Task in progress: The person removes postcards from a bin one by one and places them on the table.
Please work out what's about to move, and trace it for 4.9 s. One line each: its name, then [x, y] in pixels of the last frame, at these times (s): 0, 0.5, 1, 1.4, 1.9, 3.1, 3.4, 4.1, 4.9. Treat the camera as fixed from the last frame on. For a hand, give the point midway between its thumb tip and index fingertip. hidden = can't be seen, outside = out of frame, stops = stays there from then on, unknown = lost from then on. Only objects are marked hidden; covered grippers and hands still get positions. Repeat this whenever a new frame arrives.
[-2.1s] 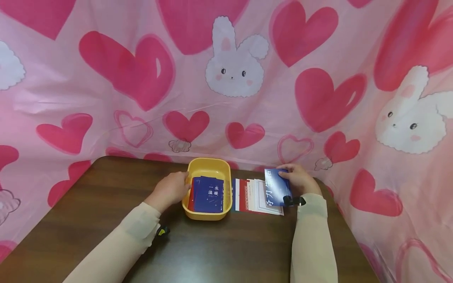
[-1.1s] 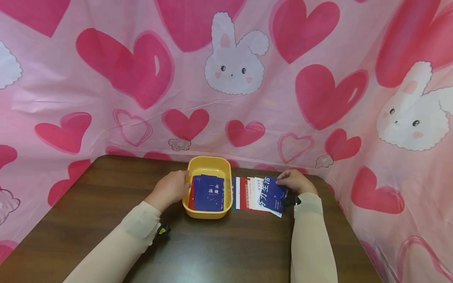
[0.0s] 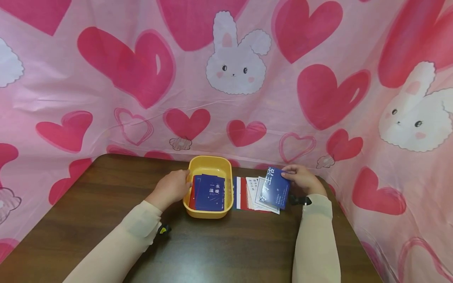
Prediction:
blue postcard with large white characters 努力生活: [275, 188] [270, 193] stops
blue postcard with small white characters 一生温暖: [212, 193] [212, 193] [212, 193] [212, 193] [212, 193] [210, 194] [211, 194] [210, 188] [230, 174]
right hand: [281, 176] [276, 183] [272, 174] [257, 162] [213, 167] [209, 181] [209, 182] [207, 176] [229, 157]

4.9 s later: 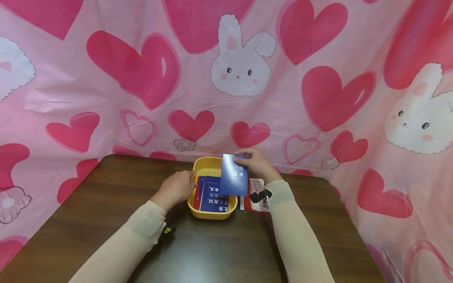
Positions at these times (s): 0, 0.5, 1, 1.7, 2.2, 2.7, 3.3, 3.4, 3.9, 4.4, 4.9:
blue postcard with small white characters 一生温暖: [234, 175] [253, 176] [271, 184] [285, 195] stops
right hand: [233, 158] [253, 159] [272, 168] [282, 181] [281, 185] [278, 183] [262, 170] [257, 170] [232, 163] [207, 172] [211, 187]

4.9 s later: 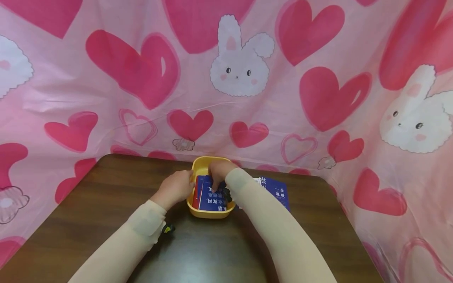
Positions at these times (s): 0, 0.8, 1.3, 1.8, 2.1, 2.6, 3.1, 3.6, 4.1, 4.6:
blue postcard with four lines of white text: [214, 196] [213, 192] [213, 179] [229, 168] [245, 169] [272, 177] [287, 190] [284, 194] stops
right hand: [210, 186] [211, 182] [212, 166] [234, 153] [248, 152] [271, 161] [286, 174] [281, 182] [278, 182] [277, 169]

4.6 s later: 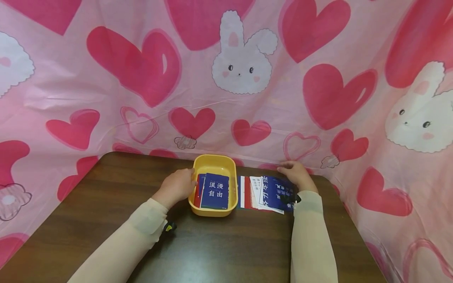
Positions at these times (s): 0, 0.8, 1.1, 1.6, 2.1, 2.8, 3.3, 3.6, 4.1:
blue postcard with white characters 浪漫自由: [216, 191] [216, 191] [216, 191] [215, 192] [215, 191] [215, 181] [217, 172] [227, 165] [247, 167]
right hand: [279, 168] [230, 157] [206, 166] [211, 182] [211, 182] [211, 168] [222, 158] [232, 151] [248, 148]

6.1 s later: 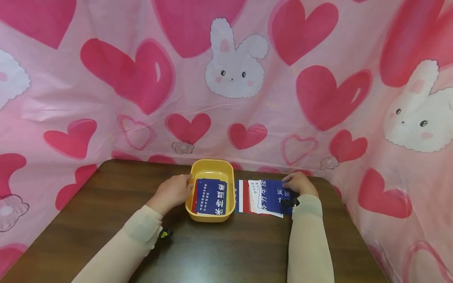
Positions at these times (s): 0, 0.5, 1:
right hand: [285, 185] [283, 178] [257, 162]

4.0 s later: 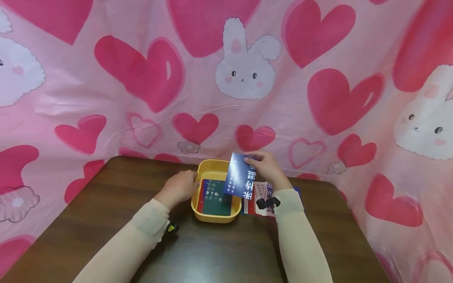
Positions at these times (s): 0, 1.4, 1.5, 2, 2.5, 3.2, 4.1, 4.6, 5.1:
blue postcard with large white characters 保持温柔: [241, 176] [310, 201] [311, 202] [298, 203] [298, 203] [289, 203] stops
right hand: [243, 157] [299, 177] [301, 179] [295, 186] [294, 188] [294, 182] [259, 161] [219, 167] [215, 183]

